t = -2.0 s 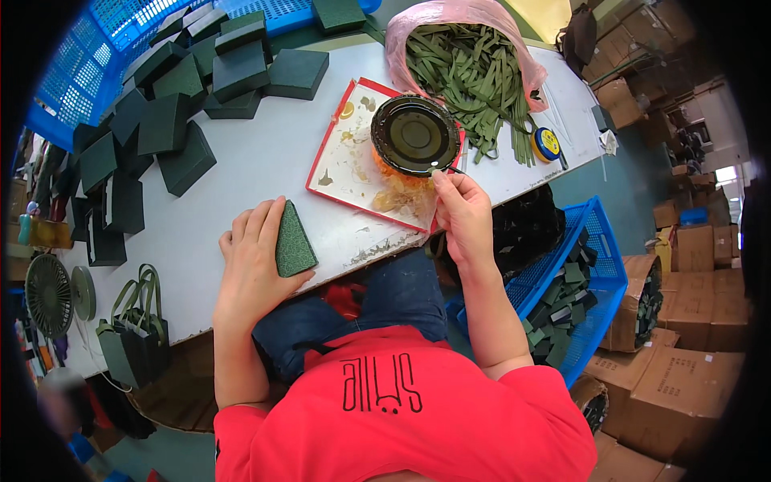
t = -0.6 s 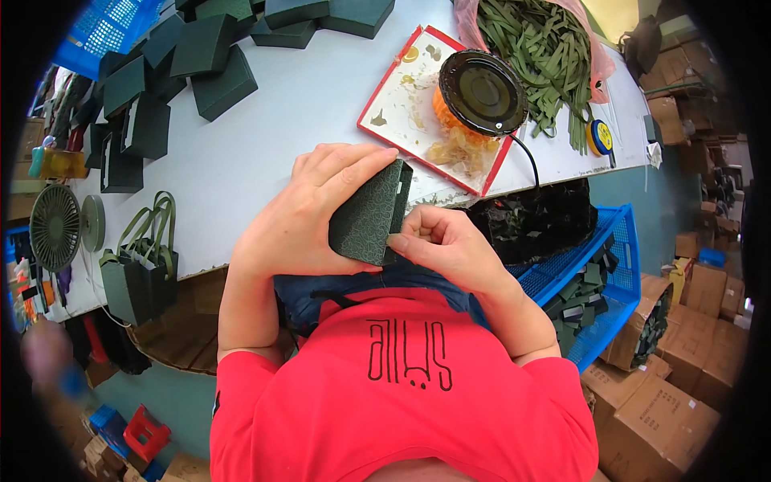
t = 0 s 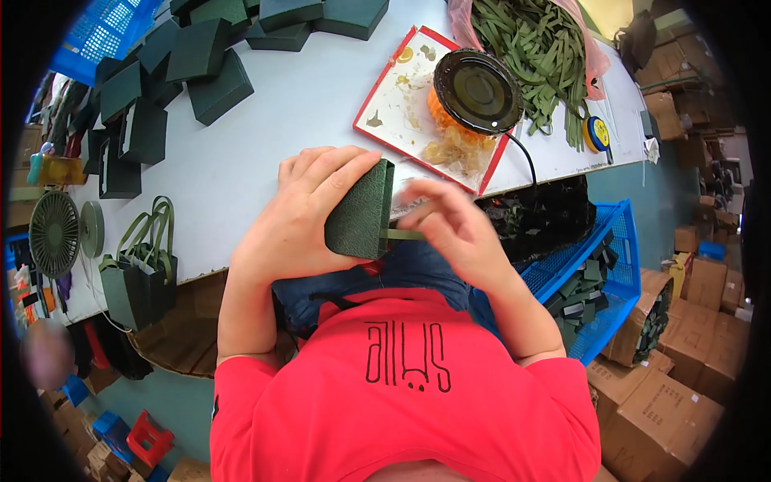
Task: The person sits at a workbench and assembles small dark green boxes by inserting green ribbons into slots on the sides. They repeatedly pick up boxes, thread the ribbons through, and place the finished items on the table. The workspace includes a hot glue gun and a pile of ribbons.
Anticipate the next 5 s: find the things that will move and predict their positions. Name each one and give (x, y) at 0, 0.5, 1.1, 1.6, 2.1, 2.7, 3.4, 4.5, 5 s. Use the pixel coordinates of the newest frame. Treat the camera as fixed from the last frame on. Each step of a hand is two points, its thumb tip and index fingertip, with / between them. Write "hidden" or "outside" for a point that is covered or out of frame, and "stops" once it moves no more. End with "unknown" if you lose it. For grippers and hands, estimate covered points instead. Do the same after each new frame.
dark green box: (361, 213) (363, 215) (312, 211) (358, 214) (366, 221) (376, 230) (381, 240) (359, 225) (252, 191)
green ribbon: (404, 235) (426, 226) (428, 208) (440, 195) (440, 193) (426, 246) (415, 268) (433, 238) (283, 103)
left hand: (361, 248)/(377, 158) (360, 257)/(370, 158) (316, 254)/(314, 159) (358, 255)/(368, 163) unknown
right hand: (421, 217)/(411, 215) (453, 214)/(435, 199) (516, 177)/(503, 172) (502, 137)/(489, 148) (499, 132)/(492, 146) (442, 209)/(441, 214) (411, 214)/(426, 229) (582, 189)/(576, 200) (559, 89)/(560, 84)

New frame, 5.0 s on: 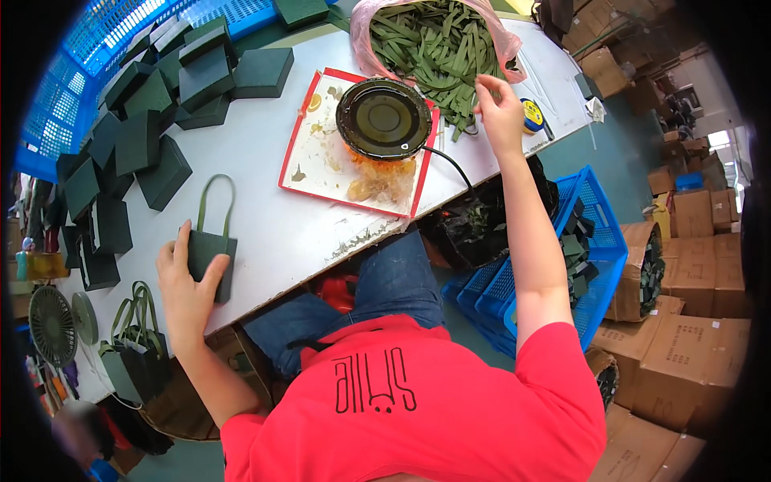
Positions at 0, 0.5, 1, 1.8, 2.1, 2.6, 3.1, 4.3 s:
dark green box: (212, 263) (196, 241) (235, 250) (234, 251) (244, 250) (302, 263) (315, 275) (274, 265)
green ribbon: (219, 177) (167, 222) (235, 256) (235, 252) (236, 259) (292, 272) (306, 282) (264, 281)
green ribbon: hidden hidden (420, 190) (413, 197) (396, 187) hidden hidden (362, 250)
left hand: (213, 259)/(186, 224) (198, 261)/(186, 281) (255, 279)/(237, 222) (253, 280)/(222, 213) (271, 280)/(227, 210) (323, 305)/(301, 206) (326, 312)/(317, 219) (304, 304)/(264, 218)
right hand: (477, 85)/(478, 79) (461, 67)/(467, 66) (429, 177)/(421, 179) (407, 160)/(407, 173) (401, 192)/(401, 202) (329, 282)/(342, 290) (333, 292)/(356, 300) (430, 208)/(408, 197)

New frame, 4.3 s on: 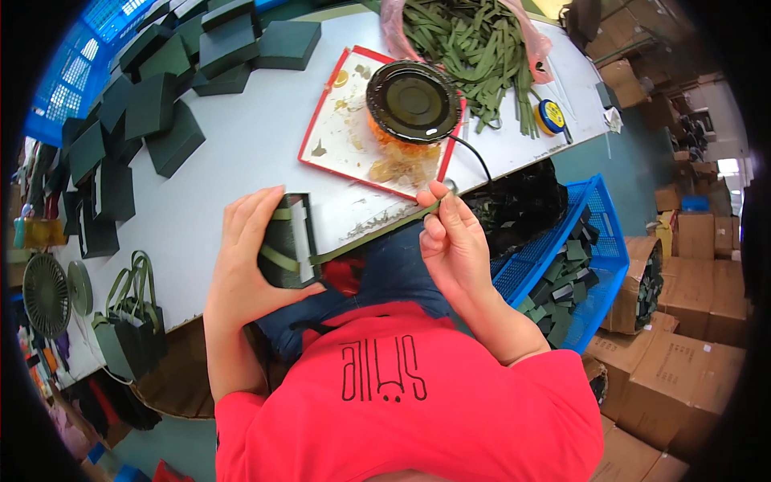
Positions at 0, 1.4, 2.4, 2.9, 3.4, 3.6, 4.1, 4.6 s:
dark green box: (288, 241) (299, 238) (327, 263) (322, 256) (335, 265) (328, 251) (289, 246) (300, 236)
green ribbon: (276, 257) (287, 251) (316, 273) (311, 267) (325, 277) (317, 263) (261, 257) (293, 246)
green ribbon: (379, 233) (395, 228) (389, 285) (375, 262) (368, 285) (374, 254) (373, 238) (356, 232)
left hand: (315, 284)/(282, 190) (316, 279)/(294, 188) (339, 306)/(339, 203) (336, 294)/(331, 196) (344, 301)/(346, 206) (341, 291)/(332, 193) (323, 306)/(261, 180) (328, 273)/(286, 175)
right hand: (453, 196)/(431, 183) (439, 147)/(428, 161) (356, 235)/(369, 252) (384, 200)/(371, 211) (363, 233)/(360, 235) (392, 203)/(377, 203) (580, 199)/(564, 199) (377, 219)/(375, 222)

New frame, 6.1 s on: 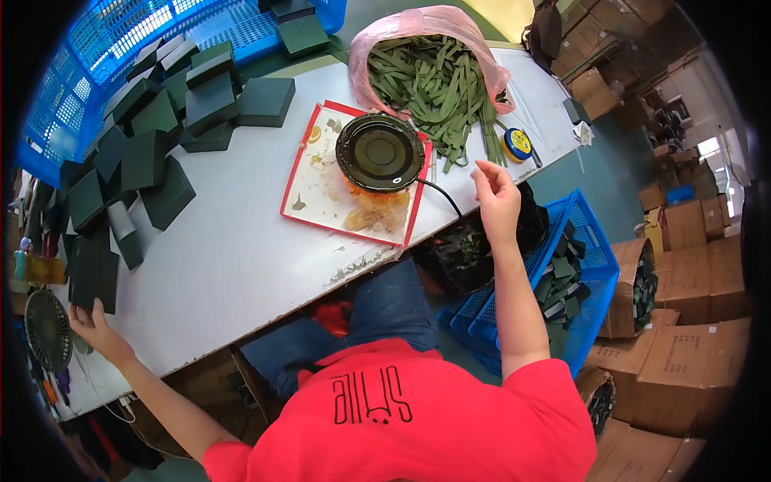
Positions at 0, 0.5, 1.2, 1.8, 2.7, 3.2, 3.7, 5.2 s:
dark green box: (94, 278) (237, 260) (246, 253) (313, 291) (374, 341) (365, 330) (314, 292) (266, 275)
green ribbon: hidden hidden (411, 131) (468, 189) (432, 235) (413, 259) (425, 259) (404, 208)
left hand: (93, 299)/(76, 296) (225, 258)/(215, 217) (266, 268)/(230, 217) (324, 335)/(309, 240) (377, 390)/(386, 287) (378, 382)/(361, 281) (339, 328)/(296, 250) (282, 303)/(251, 238)
right hand: (478, 169)/(475, 163) (436, 127)/(437, 120) (423, 126)/(423, 122) (480, 194)/(473, 199) (398, 288)/(393, 283) (418, 262)/(417, 262) (428, 262)/(427, 263) (406, 192)/(410, 202)

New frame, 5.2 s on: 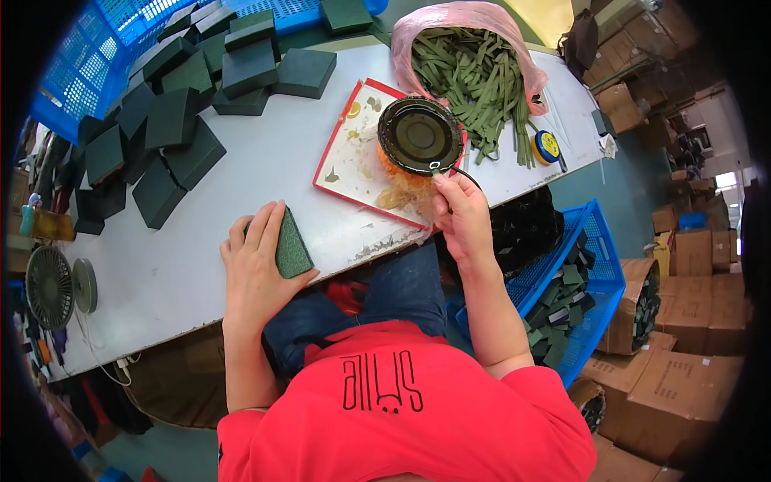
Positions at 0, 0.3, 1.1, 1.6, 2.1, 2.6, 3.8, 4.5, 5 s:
dark green box: (290, 245) (300, 248) (338, 269) (344, 274) (334, 254) (302, 260) (325, 259) (341, 281) (345, 287)
green ribbon: (436, 193) (434, 206) hidden hidden (363, 268) (389, 252) (406, 256) (395, 307) (377, 301)
left hand: (301, 275)/(279, 206) (320, 282)/(294, 204) (351, 309)/(341, 210) (344, 294)/(357, 225) (350, 286)/(333, 201) (325, 297)/(296, 213) (342, 297)/(322, 210) (353, 322)/(349, 224) (343, 318)/(359, 237)
right hand: (440, 177)/(442, 188) (436, 207)/(437, 215) (357, 292)/(372, 298) (355, 289)/(356, 293) (368, 303)/(357, 305) (462, 217)/(447, 208) (450, 179)/(443, 189) (373, 257)/(378, 269) (365, 259)/(375, 275)

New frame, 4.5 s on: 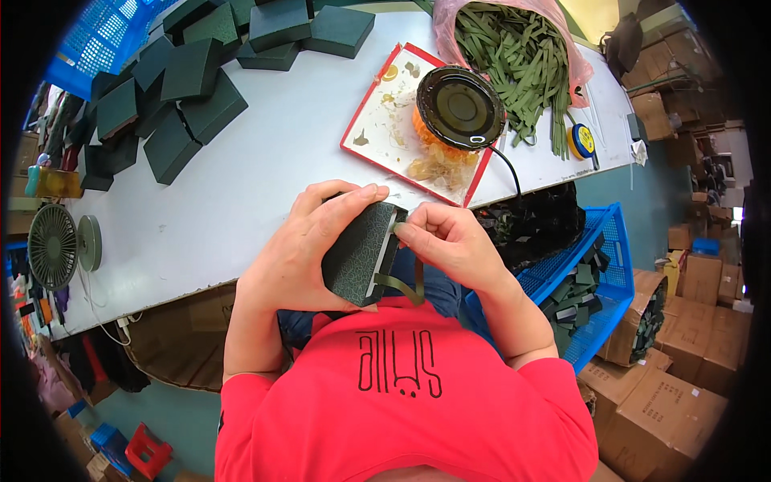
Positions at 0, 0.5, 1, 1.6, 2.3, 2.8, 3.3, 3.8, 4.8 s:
dark green box: (364, 253) (366, 259) (364, 252) (262, 197) (217, 188) (249, 205) (246, 206) (370, 301) (312, 208)
green ribbon: (417, 287) (397, 278) (410, 261) (334, 153) (182, 173) (247, 202) (242, 211) (368, 264) (250, 177)
green ribbon: hidden hidden hidden hidden hidden (523, 138) (530, 154) (498, 204) (487, 174)
left hand: (370, 297)/(380, 192) (359, 291)/(388, 207) (365, 291)/(382, 196) (281, 224)/(252, 155) (219, 204)/(200, 226) (265, 228)/(242, 168) (257, 231)/(226, 165) (323, 341)/(411, 229) (321, 254)/(310, 163)
right hand: (401, 230)/(403, 244) (390, 231)/(398, 249) (413, 207)/(408, 202) (589, 170)/(575, 167) (513, 147)/(520, 147) (530, 145)/(534, 144) (540, 169)/(543, 162) (485, 233)/(503, 219) (482, 174)/(472, 180)

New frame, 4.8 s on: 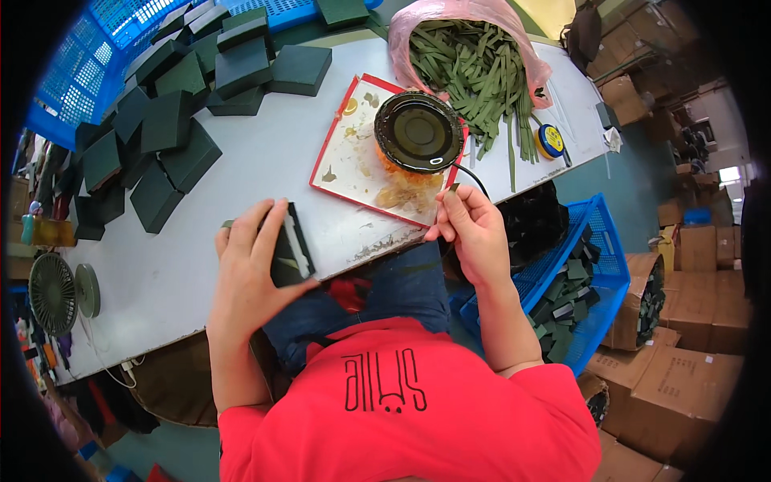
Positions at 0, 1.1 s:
right hand: (446, 194)/(438, 201) (453, 178)/(450, 192)

